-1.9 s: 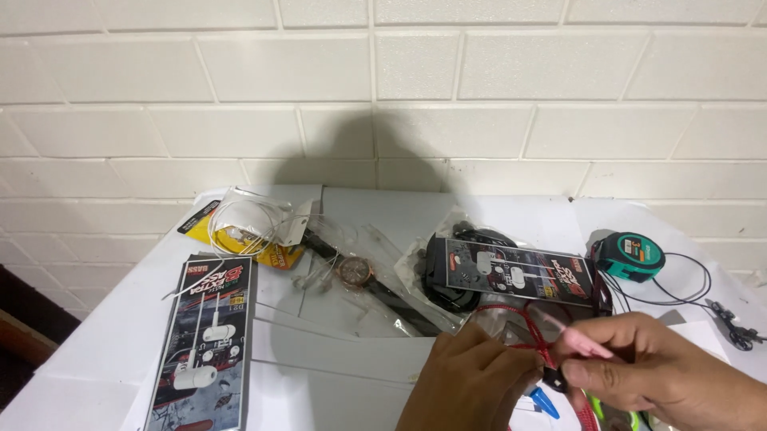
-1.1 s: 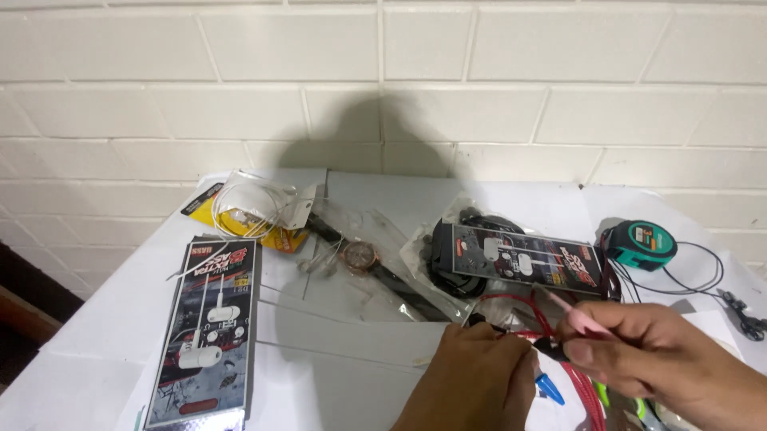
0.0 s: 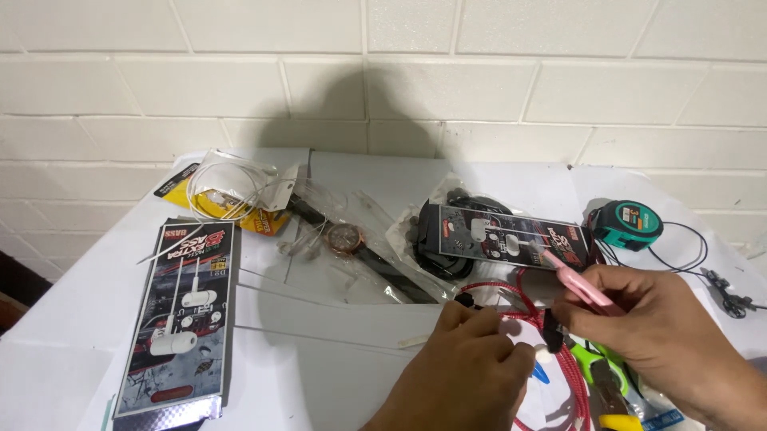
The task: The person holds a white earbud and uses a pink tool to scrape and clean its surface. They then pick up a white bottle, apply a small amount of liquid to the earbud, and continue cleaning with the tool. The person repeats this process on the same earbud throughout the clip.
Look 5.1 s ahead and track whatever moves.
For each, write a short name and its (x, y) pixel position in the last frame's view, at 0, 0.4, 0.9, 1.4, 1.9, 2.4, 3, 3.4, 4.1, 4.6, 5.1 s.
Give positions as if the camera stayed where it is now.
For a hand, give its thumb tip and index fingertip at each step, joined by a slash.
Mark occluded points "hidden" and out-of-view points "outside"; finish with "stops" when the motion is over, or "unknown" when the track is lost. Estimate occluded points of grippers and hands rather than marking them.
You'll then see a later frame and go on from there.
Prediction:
pink craft knife: (582, 287) (586, 280) (570, 290) (572, 290) (549, 334) (555, 326) (538, 332) (508, 323) (511, 322) stops
white earbud: (543, 353) (545, 321) (514, 331) (503, 308) (485, 325) (482, 329) (490, 326) (482, 329) stops
piece of black tape: (552, 330) (550, 311) (538, 322) (545, 325) (516, 374) (513, 381) stops
red cable: (572, 371) (566, 363) (568, 363) (569, 365) (570, 427) stops
left hand: (525, 372)/(515, 368) (511, 332)/(511, 338) (559, 376)/(527, 315) (512, 314)/(512, 301) (517, 331)/(500, 317) (494, 341)/(491, 307) (518, 334)/(497, 295) (494, 339)/(491, 293) (498, 335)/(482, 294) stops
right hand: (555, 311)/(559, 313) (559, 302)/(551, 292) (552, 315)/(544, 299) (554, 316)/(543, 303) (522, 375)/(518, 357) (516, 375)/(536, 354) (525, 341)/(506, 351) (531, 342)/(495, 333) (537, 333)/(501, 332) (528, 344)/(491, 325) (524, 339)/(512, 347)

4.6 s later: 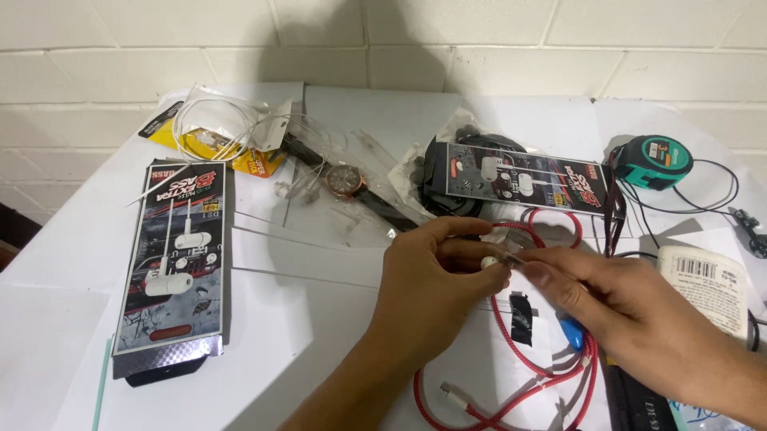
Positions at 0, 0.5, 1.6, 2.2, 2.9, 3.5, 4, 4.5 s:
pink craft knife: (520, 262) (526, 261) (545, 261) (518, 258) (518, 253) (517, 258) (517, 263) (525, 255)
white earbud: (490, 263) (490, 263) (500, 267) (495, 263) (488, 258) (487, 262) (502, 280) (499, 260)
left hand: (508, 274)/(499, 231) (507, 274)/(497, 227) (517, 279)/(513, 237) (511, 272)/(507, 234) (506, 266)/(502, 229) (501, 271)/(498, 228) (506, 282)/(504, 232) (512, 266)/(515, 231)
right hand: (540, 281)/(501, 264) (536, 276)/(522, 285) (541, 270)/(529, 270) (540, 279)/(501, 251) (540, 283)/(505, 244) (541, 288)/(505, 253) (538, 295)/(507, 254) (540, 284)/(510, 250)

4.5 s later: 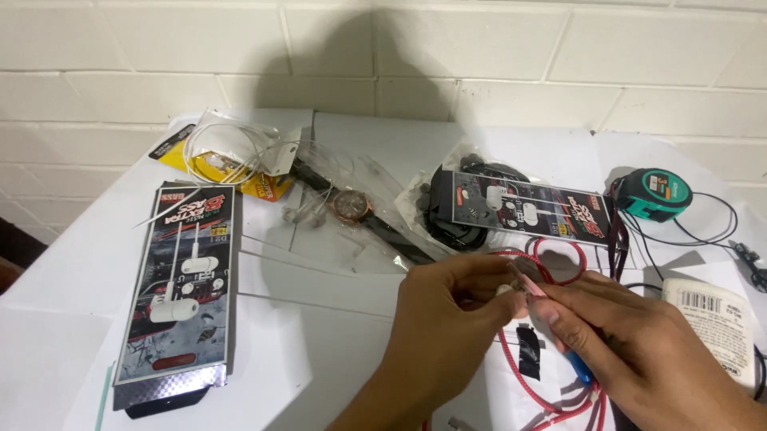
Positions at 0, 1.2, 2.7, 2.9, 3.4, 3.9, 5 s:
pink craft knife: (532, 287) (544, 279) (542, 280) (541, 282) (543, 281) (538, 277) (517, 299)
white earbud: (506, 292) (529, 304) (530, 296) (528, 293) (530, 295) (530, 298) (515, 294)
left hand: (520, 299)/(522, 263) (530, 299)/(526, 257) (525, 291)/(520, 252) (525, 289)/(518, 251) (529, 295)/(518, 252) (527, 293)/(518, 263) (508, 284)/(496, 264)
right hand: (548, 318)/(517, 282) (560, 311)/(530, 295) (558, 312)/(527, 290) (560, 316)/(526, 287) (564, 318)/(531, 276) (555, 307)/(518, 261) (531, 323)/(513, 276)

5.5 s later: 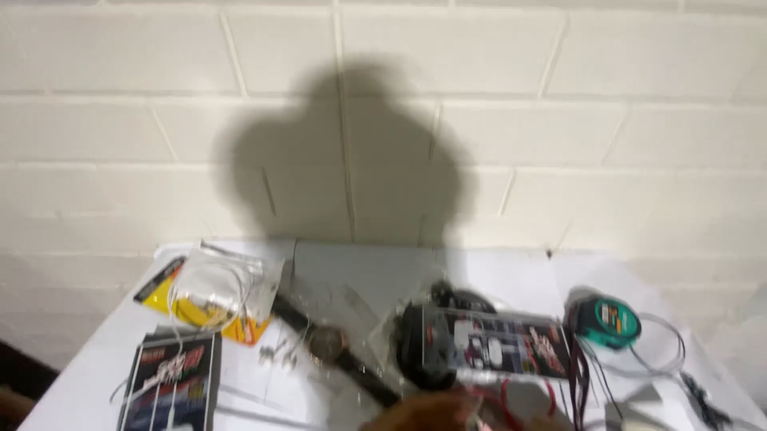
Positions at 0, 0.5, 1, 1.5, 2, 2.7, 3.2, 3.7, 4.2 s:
pink craft knife: (497, 428) (497, 423) (495, 429) (493, 424) (499, 429) (533, 421) (542, 416) (550, 411) (541, 417)
left hand: (459, 398)/(468, 394) outside/(475, 408) outside/(467, 404) outside/(469, 402) outside/(476, 403) outside/(475, 402) outside/(480, 416) outside (487, 423)/outside

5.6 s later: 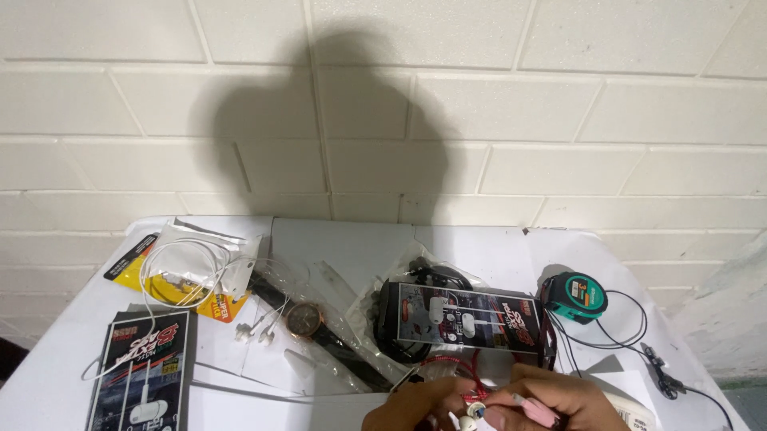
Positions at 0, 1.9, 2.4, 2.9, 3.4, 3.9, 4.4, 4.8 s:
pink craft knife: (536, 411) hidden hidden (486, 397) (473, 403) (471, 405) (473, 394) (470, 402)
white earbud: (475, 417) hidden hidden (466, 403) (453, 421) (451, 421) (458, 413) (460, 423)
left hand: (458, 424)/(477, 395) (450, 408)/(462, 387) unknown

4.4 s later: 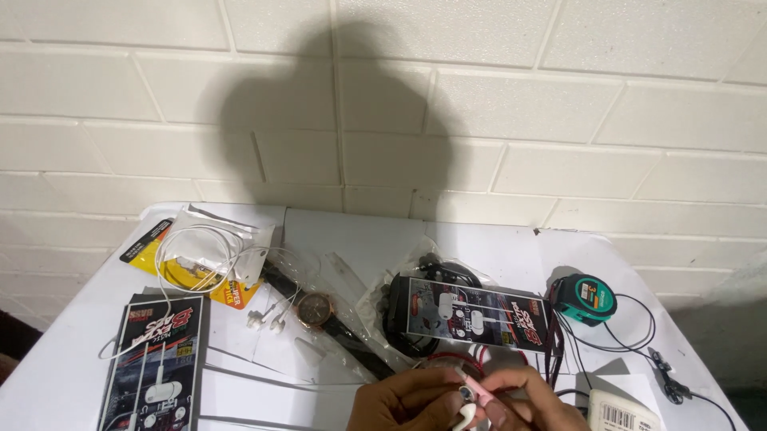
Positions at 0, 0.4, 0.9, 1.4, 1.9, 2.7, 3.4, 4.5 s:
pink craft knife: (479, 390) (476, 397) (475, 398) (476, 409) (476, 401) (475, 404) (472, 407) (477, 414)
white earbud: (466, 407) (469, 418) (465, 425) (463, 415) (461, 416) (467, 425) (463, 425) outside
left hand: (462, 399)/(466, 379) (465, 405)/(459, 374) (468, 410)/(464, 378) (473, 410)/(457, 374) (465, 413)/(450, 374) (470, 419)/(451, 374) (471, 421)/(451, 375) (464, 418)/(453, 370)
right hand: (484, 403)/(486, 390) (489, 414)/(482, 401) (476, 415)/(472, 399) outside/(474, 417) (485, 428)/(471, 405) (488, 429)/(479, 407) outside/(476, 412) (483, 419)/(480, 410)

